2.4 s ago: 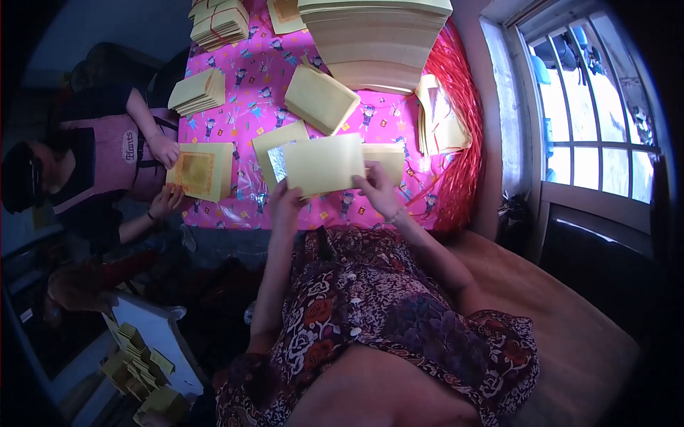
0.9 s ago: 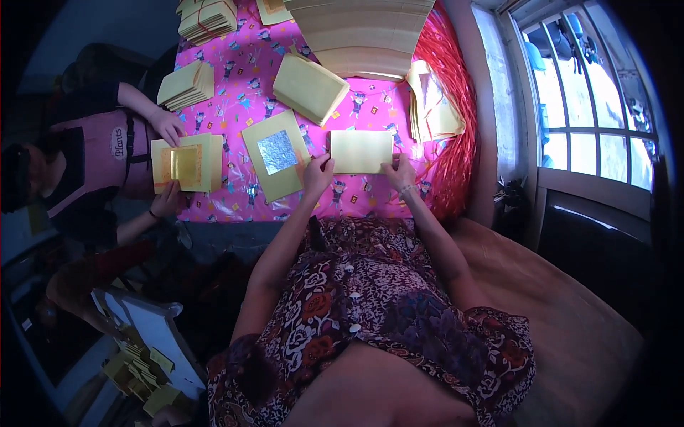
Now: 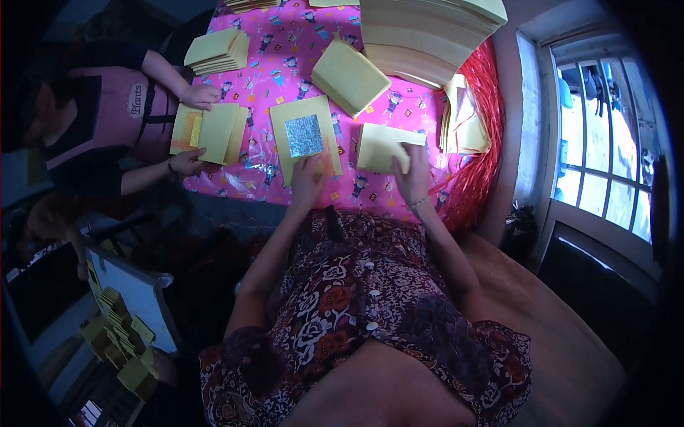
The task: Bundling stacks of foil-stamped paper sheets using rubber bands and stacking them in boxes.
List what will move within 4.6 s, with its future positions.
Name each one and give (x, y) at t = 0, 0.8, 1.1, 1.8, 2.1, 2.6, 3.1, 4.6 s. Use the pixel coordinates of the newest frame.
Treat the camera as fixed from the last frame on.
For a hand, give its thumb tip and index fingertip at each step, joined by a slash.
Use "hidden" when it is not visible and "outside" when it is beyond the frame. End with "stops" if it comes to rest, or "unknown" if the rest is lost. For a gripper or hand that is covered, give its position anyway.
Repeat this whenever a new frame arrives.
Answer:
yellow paper sheet with silver foil: (305, 137) (301, 136) (304, 135) (306, 135) (301, 131) (296, 135) (303, 125) (305, 121)
left hand: (326, 175)/(319, 156) (311, 177)/(307, 170) (311, 173)/(306, 168) (313, 169)/(307, 165) (309, 167)/(304, 164) (285, 157)/(281, 148) (284, 137)/(276, 134) (296, 132)/(282, 129)
right hand: (394, 159)/(403, 147) (334, 170)/(336, 165) (334, 165)/(337, 162) (334, 165)/(338, 160) (331, 161)/(334, 156) (329, 146)/(335, 143) (328, 131)/(339, 126) (330, 124)/(344, 124)

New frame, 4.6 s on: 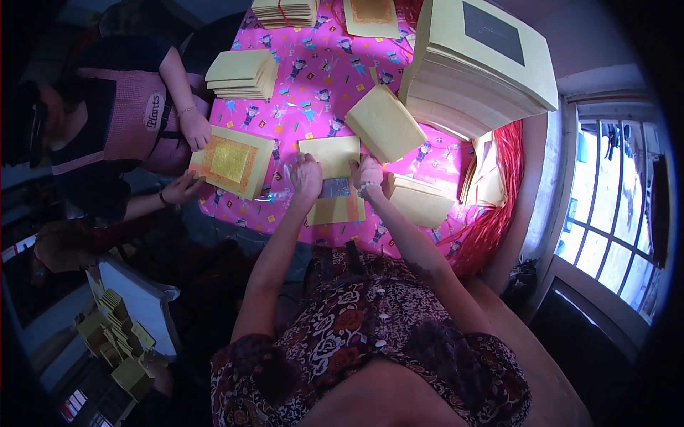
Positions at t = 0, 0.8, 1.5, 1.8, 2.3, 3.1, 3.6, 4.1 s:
yellow paper sheet with silver foil: (329, 157) (332, 153) (336, 153) (335, 155) (334, 154) (344, 162) (417, 183) (409, 187)
left hand: (320, 165)/(307, 162) (330, 167)/(317, 163) (325, 170)/(312, 160) (321, 171)/(310, 160) (317, 173)/(305, 161) (309, 172)/(303, 173) (328, 188)/(323, 174) (375, 195)/(373, 189)
right hand: (351, 161)/(362, 162) (340, 175)/(343, 170) (346, 174)/(352, 170) (345, 174)/(350, 170) (335, 173)/(342, 167) (333, 181)/(340, 167) (391, 194)/(401, 183) (419, 200)/(424, 198)

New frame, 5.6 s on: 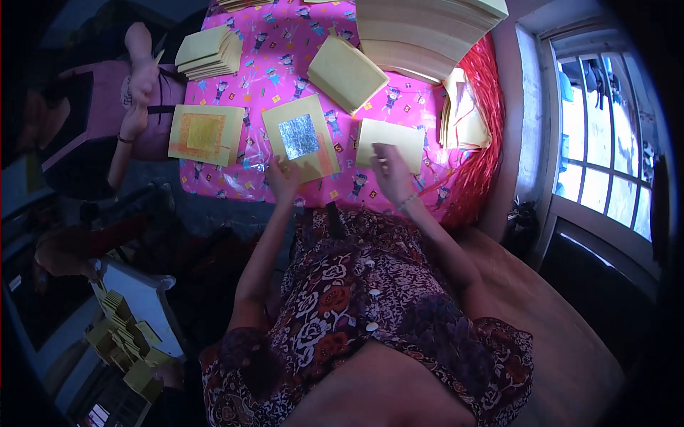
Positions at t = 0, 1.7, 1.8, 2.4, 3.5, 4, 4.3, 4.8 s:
yellow paper sheet with silver foil: (299, 138) (305, 143) (305, 141) (307, 140) (300, 125) (303, 128) (306, 125) (298, 125)
left hand: (296, 163)/(281, 156) (288, 164)/(289, 156) (288, 163)/(288, 155) (286, 152)/(281, 159) (282, 133)/(274, 135) (297, 139)/(284, 130) (305, 135)/(294, 124) (297, 138)/(287, 128)
right hand: (373, 160)/(377, 148) (330, 153)/(333, 143) (329, 151)/(333, 142) (328, 136)/(342, 128) (318, 118)/(333, 115) (321, 124)/(336, 120) (323, 122)/(339, 117) (309, 140)/(311, 135)

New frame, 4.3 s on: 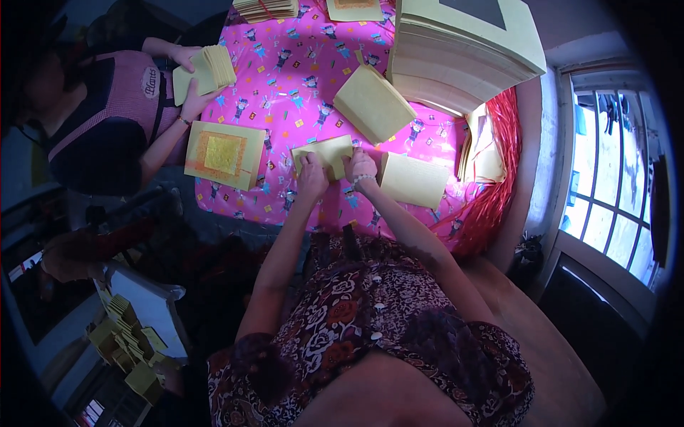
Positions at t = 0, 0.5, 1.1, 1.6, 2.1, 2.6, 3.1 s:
yellow paper sheet with silver foil: (324, 157) (316, 156) (319, 154) (319, 155) (321, 164) (351, 202) (409, 185)
left hand: (323, 170)/(313, 158) (316, 171)/(306, 161) (320, 170)/(314, 157) (312, 176)/(302, 171) (304, 183)/(293, 180) (337, 229)/(336, 221) (391, 202)/(388, 190)
right hand: (341, 157)/(357, 152) (327, 174)/(329, 169) (333, 173)/(334, 167) (330, 173)/(336, 168) (334, 184)/(341, 176) (390, 217)/(401, 204) (430, 207)/(436, 204)

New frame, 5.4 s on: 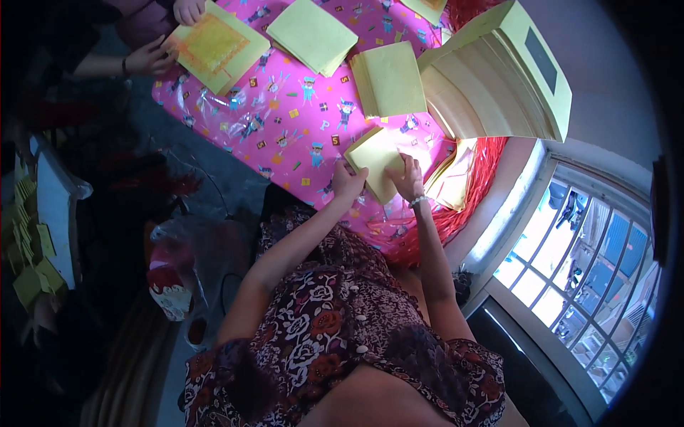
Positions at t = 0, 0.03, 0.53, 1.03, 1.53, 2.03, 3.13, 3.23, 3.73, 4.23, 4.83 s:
stack of folded yellow papers: (389, 80) (389, 80) (389, 80) (382, 78) (387, 76) (386, 88) (378, 94) (378, 95) (378, 93) (377, 87) (406, 151)
left hand: (368, 169)/(351, 160) (368, 170)/(350, 160) (365, 141)/(340, 125) (379, 81)/(357, 76) (385, 82)/(370, 71) (368, 93)/(363, 78) (384, 97)/(373, 79) (390, 96)/(377, 76) (383, 91)/(361, 75) (393, 91)/(374, 77) (415, 176)/(399, 156)
right hand: (389, 169)/(403, 153) (390, 170)/(404, 154) (404, 103)/(417, 86) (383, 94)/(394, 79) (390, 94)/(401, 81) (414, 98)/(439, 83) (409, 95)/(410, 89) (409, 93)/(408, 90) (404, 89)/(408, 87) (408, 91)/(409, 82) (437, 158)/(439, 133)

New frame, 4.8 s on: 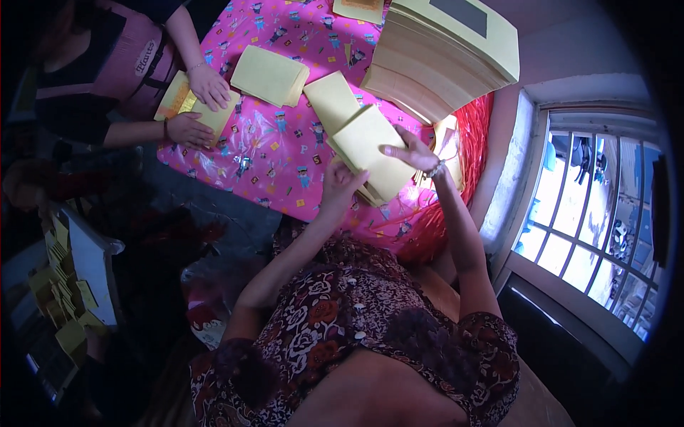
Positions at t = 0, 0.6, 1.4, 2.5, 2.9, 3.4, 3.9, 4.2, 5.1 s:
stack of folded yellow papers: (373, 152) (370, 168) (369, 169) (355, 175) (365, 179) (363, 187) stops
stack of folded yellow papers: (269, 76) (269, 76) (269, 76) (269, 76) (269, 76) (268, 81) (267, 75) (271, 71) (327, 100)
left hand: (362, 173)/(346, 160) (347, 187)/(345, 182) (335, 174)/(329, 172) (351, 169)/(325, 157) (353, 169)/(330, 152) (260, 85)/(266, 94) (257, 58)/(260, 67) (262, 53)/(260, 63) (326, 100)/(308, 74)
right hand: (381, 150)/(386, 125) (374, 170)/(376, 151) (371, 168)/(371, 150) (361, 167)/(366, 158) (367, 143)/(384, 129) (273, 60)/(293, 47) (275, 46)/(290, 44) (281, 44)/(292, 46) (363, 100)/(371, 48)

